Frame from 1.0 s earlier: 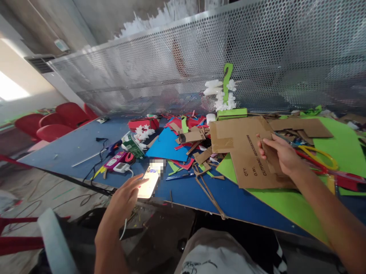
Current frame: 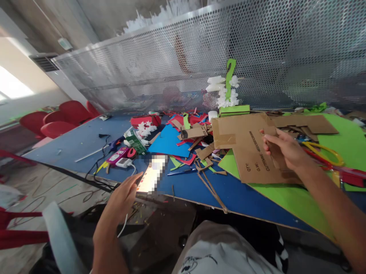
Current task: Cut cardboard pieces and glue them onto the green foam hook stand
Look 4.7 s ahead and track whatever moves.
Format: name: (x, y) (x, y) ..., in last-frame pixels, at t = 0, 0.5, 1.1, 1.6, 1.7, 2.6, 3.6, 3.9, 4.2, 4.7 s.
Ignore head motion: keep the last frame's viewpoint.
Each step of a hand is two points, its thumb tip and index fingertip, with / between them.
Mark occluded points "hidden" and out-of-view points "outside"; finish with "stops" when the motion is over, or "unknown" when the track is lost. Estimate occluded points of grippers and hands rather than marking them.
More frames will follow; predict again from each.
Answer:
small cardboard strip: (275, 148) (277, 152) (268, 145) (264, 147) (265, 147) (271, 151) stops
left hand: (135, 184)/(142, 174) (138, 187)/(142, 174) (139, 186)/(142, 173) (141, 187)/(142, 172) (141, 187)/(142, 172) (145, 180)/(144, 168) unknown
right hand: (262, 137)/(261, 133) (256, 142)/(257, 135) (253, 145)/(258, 135) (250, 150)/(254, 137) (251, 150)/(254, 137) (252, 150)/(253, 138) (252, 151)/(252, 136) stops

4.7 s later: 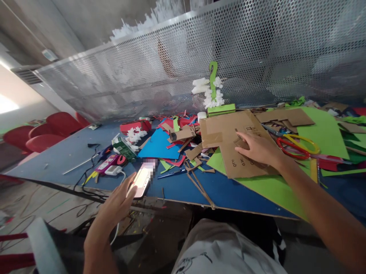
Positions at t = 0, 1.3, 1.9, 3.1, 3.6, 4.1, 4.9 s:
smartphone: (144, 179) (144, 179) (144, 179) hidden (221, 107) (240, 101) (259, 94)
left hand: (137, 185)/(136, 173) (135, 182)/(131, 171) (127, 188)/(134, 178) unknown
right hand: (236, 147)/(236, 132) (236, 147)/(235, 134) (237, 148)/(234, 136) (230, 143)/(225, 135) (225, 107)/(218, 111) (242, 113)/(242, 100) (262, 89)/(257, 87)

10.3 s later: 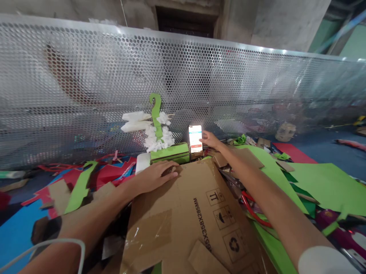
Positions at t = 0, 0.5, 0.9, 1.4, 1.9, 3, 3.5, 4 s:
large printed cardboard sheet: (188, 218) (188, 218) (188, 218) (188, 218) (196, 231) (186, 235) (190, 230) (186, 226)
small cardboard strip: (208, 262) (208, 262) (208, 262) (208, 262) (208, 262) (208, 262) (187, 271) outside
left hand: (178, 173)/(180, 167) (178, 172)/(180, 167) (178, 172)/(180, 167) (178, 172)/(179, 167) (176, 169)/(177, 164) (150, 181)/(154, 176) outside/(179, 231) (156, 237)/(152, 223)
right hand: (198, 141)/(196, 132) (199, 144)/(197, 135) (198, 136)/(197, 137) (201, 131)/(201, 136) (201, 166)/(203, 167) (213, 197)/(211, 180) (215, 196)/(211, 182) (219, 190)/(215, 177)

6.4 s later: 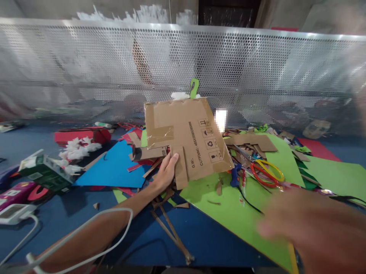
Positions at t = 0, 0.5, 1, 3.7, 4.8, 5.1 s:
large printed cardboard sheet: (188, 139) (186, 132) (187, 133) (160, 115) (175, 131) (179, 134)
small cardboard strip: (180, 167) (181, 161) (181, 160) (163, 147) (172, 160) (175, 164)
pink pen: hidden hidden hidden hidden (194, 149) (180, 135)

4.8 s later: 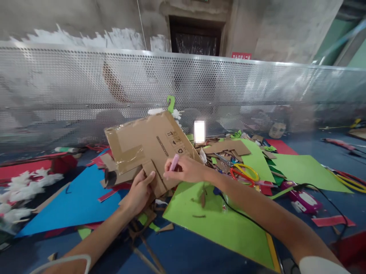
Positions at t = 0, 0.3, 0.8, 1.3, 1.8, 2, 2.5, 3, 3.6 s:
large printed cardboard sheet: (153, 148) (158, 151) (161, 152) stops
small cardboard strip: (154, 178) (157, 182) stops
pink pen: (173, 164) (159, 152) (157, 153) (160, 153) (161, 153) (159, 155) (162, 152) (169, 162) (169, 171)
right hand: (163, 176)/(168, 176) (150, 159)/(151, 160) (150, 160)/(151, 162) (152, 160)/(153, 163) (156, 159)/(156, 161) (154, 160)/(154, 162) (157, 159)/(157, 162) (163, 165)/(160, 165) (162, 173)/(160, 173)

